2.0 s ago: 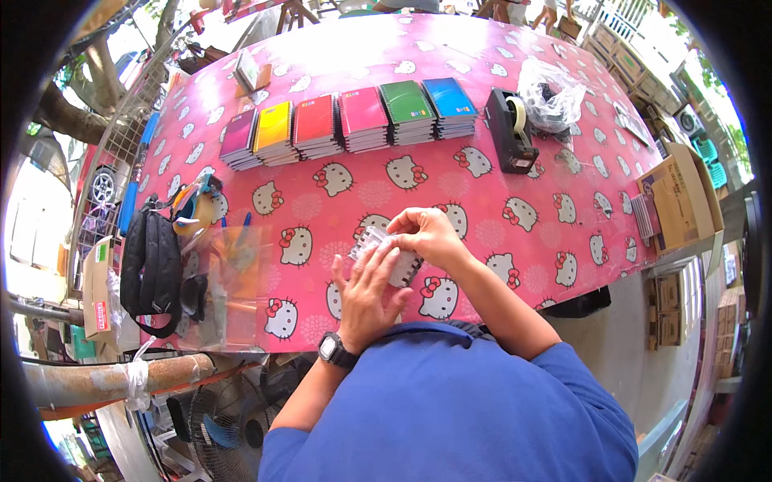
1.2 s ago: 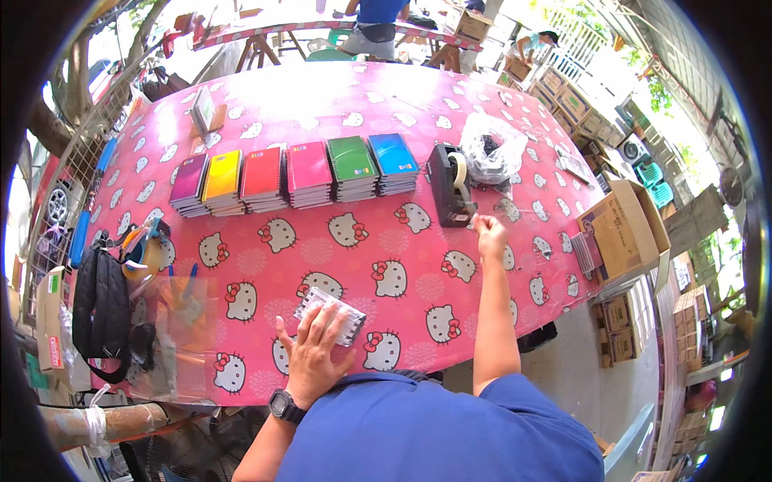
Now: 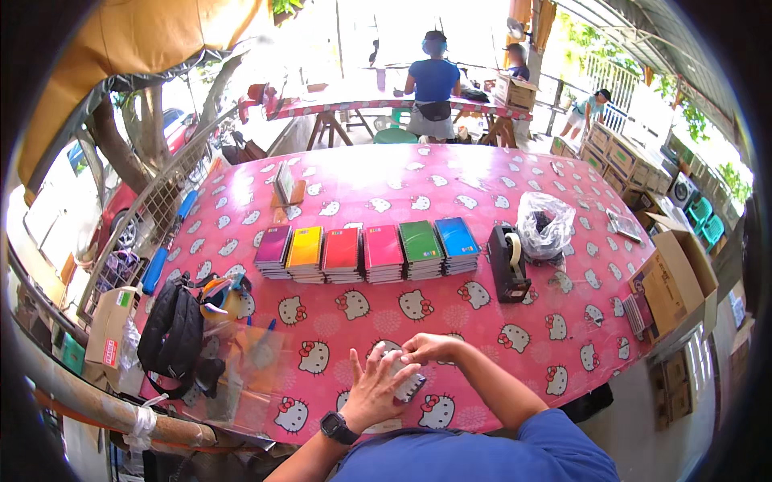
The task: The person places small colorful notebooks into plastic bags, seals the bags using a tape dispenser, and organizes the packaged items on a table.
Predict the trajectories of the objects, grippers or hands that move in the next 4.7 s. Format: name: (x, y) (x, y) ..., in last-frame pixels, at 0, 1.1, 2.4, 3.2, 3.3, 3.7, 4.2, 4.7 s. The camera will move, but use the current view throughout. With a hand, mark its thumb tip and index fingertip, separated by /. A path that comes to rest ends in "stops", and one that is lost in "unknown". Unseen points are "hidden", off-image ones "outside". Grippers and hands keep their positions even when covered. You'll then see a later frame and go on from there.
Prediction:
plastic-wrapped notebook pack: (397, 371) (628, 316) stops
clear plastic wrapping sheet: (308, 235) (266, 362) (246, 373) (245, 362) (244, 363) (238, 352) (257, 320) (361, 355)
left hand: (409, 408)/(416, 367) (367, 375)/(357, 351) (255, 358)/(258, 365) (208, 362)/(215, 362) (209, 364)/(216, 365) (202, 355)/(212, 355) (309, 340)/(311, 341) (348, 383)/(329, 356)
right hand: (400, 363)/(408, 365) (554, 336)/(557, 336) (413, 379)/(411, 378) (398, 381)/(395, 377) (391, 383)/(387, 377) (277, 411)/(251, 391) (305, 417)/(282, 402) (405, 381)/(400, 352)

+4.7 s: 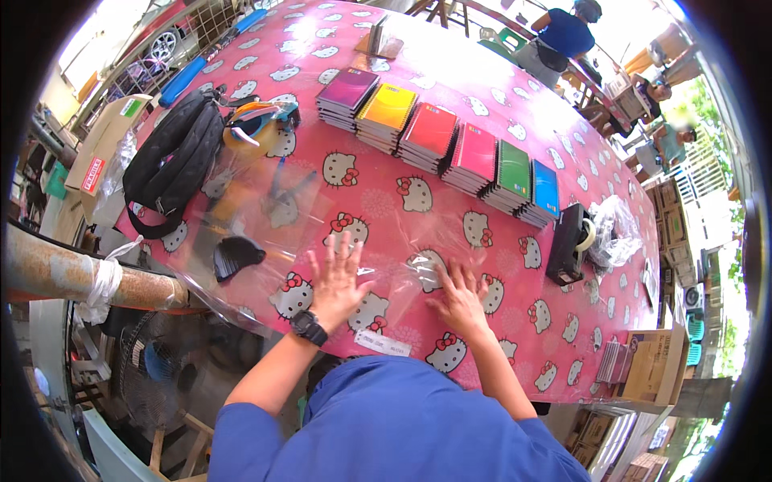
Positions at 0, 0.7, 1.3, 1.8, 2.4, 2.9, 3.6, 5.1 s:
clear plastic wrapping sheet: (404, 259) (407, 259) (412, 268) (438, 239) (417, 245) (413, 249) (415, 286) (415, 286)
purple spiral notebook: (349, 87) (349, 87) (349, 87) (349, 87) (349, 87) (339, 75) (418, 268) (397, 245)
yellow spiral notebook: (388, 106) (388, 106) (388, 106) (388, 106) (388, 106) (388, 106) (384, 105) (414, 266)
left hand: (368, 280)/(362, 242) (366, 261)/(365, 215) (367, 296)/(366, 239) (465, 243)/(463, 220) (423, 255)/(422, 241) (419, 252)/(414, 230) (413, 264)/(410, 254) (404, 253)/(405, 247)
right hand: (428, 303)/(437, 270) (438, 290)/(445, 256) (440, 311)/(456, 277) (425, 299)/(426, 261) (360, 125)/(364, 115) (361, 78)/(365, 66) (374, 142)/(371, 118) (433, 145)/(431, 142)

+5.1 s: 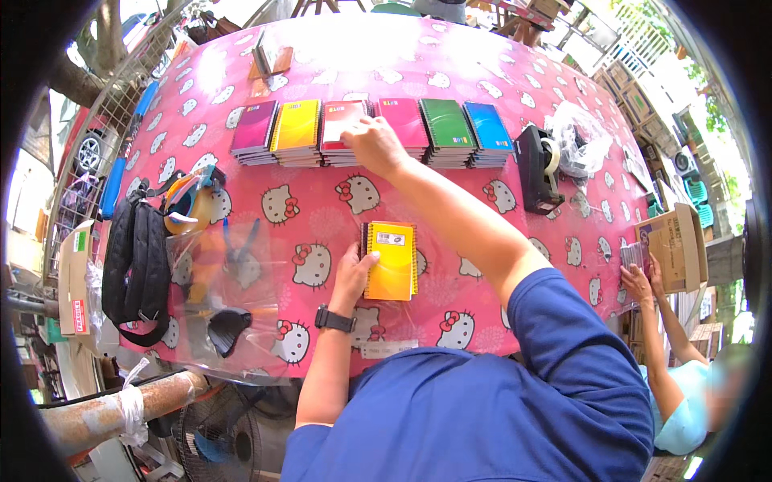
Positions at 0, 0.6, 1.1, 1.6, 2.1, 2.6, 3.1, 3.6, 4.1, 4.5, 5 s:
clear plastic wrapping sheet: (392, 283) (392, 283) (392, 283) (392, 283) (392, 283) (392, 283) (392, 283) (392, 283) (392, 283) (405, 277) (410, 262)
yellow spiral notebook: (390, 260) (384, 290) (381, 283) hidden hidden hidden hidden hidden hidden hidden hidden
red spiral notebook: (344, 123) (393, 253) (397, 275) (405, 237) (366, 222) (383, 292) hidden hidden hidden hidden hidden
pink spiral notebook: (403, 122) (395, 123) (391, 242) (387, 263) (384, 261) hidden hidden hidden hidden hidden hidden
green spiral notebook: (446, 123) (446, 123) (446, 123) (440, 122) (396, 208) (395, 259) (363, 265) hidden hidden hidden hidden
blue spiral notebook: (487, 127) (487, 127) (487, 127) (487, 127) (487, 127) (488, 127) (392, 248) (400, 285) (399, 282) (374, 253) (369, 263)
left hand: (374, 253)/(374, 245) (387, 257)/(372, 246) (352, 239)/(368, 240) (378, 253)/(367, 243) (361, 243)/(356, 237) (382, 256)/(366, 237) (371, 243)/(366, 232) (401, 297)/(374, 236) (403, 293)/(373, 257) (376, 245)/(360, 243) (371, 258)/(344, 259)
right hand: (353, 139)/(350, 136) (392, 155)/(394, 129) (414, 238)/(424, 231) (441, 130)/(461, 128) (404, 236)/(406, 216) (493, 138)/(511, 144) (393, 294)/(393, 263) (409, 301)/(412, 243) (412, 296)/(407, 241) (450, 278)/(458, 259) (456, 262)/(459, 255)

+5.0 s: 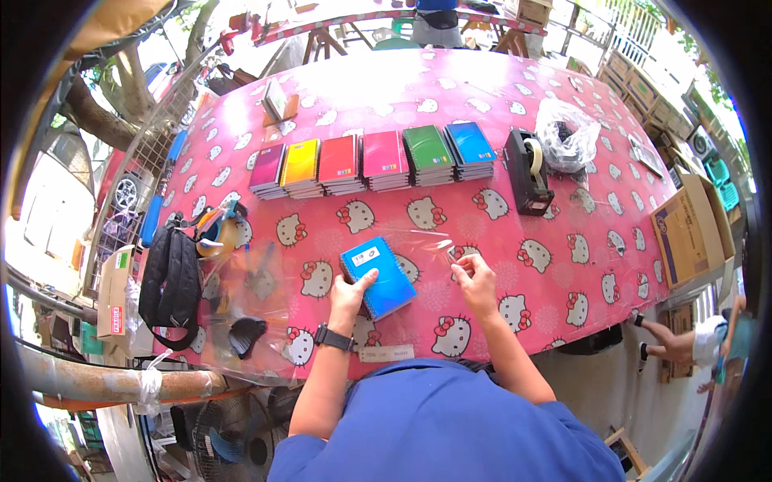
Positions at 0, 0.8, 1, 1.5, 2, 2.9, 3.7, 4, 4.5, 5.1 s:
clear plastic wrapping sheet: (416, 275) (390, 269) (392, 271) (396, 272) (394, 276) (400, 274) (406, 275) (411, 277) (408, 279) (421, 268)
blue spiral notebook: (378, 277) (384, 273) (391, 271) (397, 272) (403, 273) (407, 273) (408, 275) (411, 277) (407, 276) (421, 269)
left hand: (375, 270)/(356, 274) (387, 277)/(348, 267) (377, 272)/(357, 262) (375, 269)/(368, 258) (349, 285)/(326, 272) (371, 282)/(372, 266) (385, 286)/(380, 261) (390, 286)/(379, 254) (415, 295)/(398, 252) (415, 288)/(404, 248)
right hand: (456, 271)/(459, 264) (402, 272)/(407, 248) (398, 276)/(402, 244) (402, 286)/(394, 250) (407, 289)/(398, 252) (388, 269)/(397, 266) (398, 272)/(398, 270) (419, 304)/(399, 242) (420, 332)/(412, 258) (554, 173)/(561, 165)

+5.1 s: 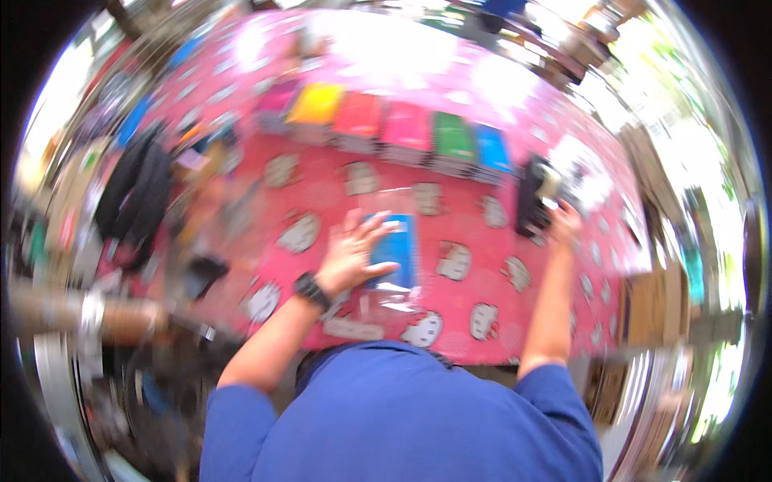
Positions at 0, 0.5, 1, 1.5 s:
clear plastic wrapping sheet: (392, 249) (408, 248) (395, 251) (401, 237)
blue spiral notebook: (392, 251) (409, 242) (398, 244) (402, 232)
left hand: (389, 270)/(388, 226) (394, 269)/(393, 224) (394, 267)/(387, 217) (126, 387)/(90, 387)
right hand: (543, 202)/(551, 196) (474, 215)/(472, 202) (409, 251)/(434, 230) (448, 238)/(455, 244)

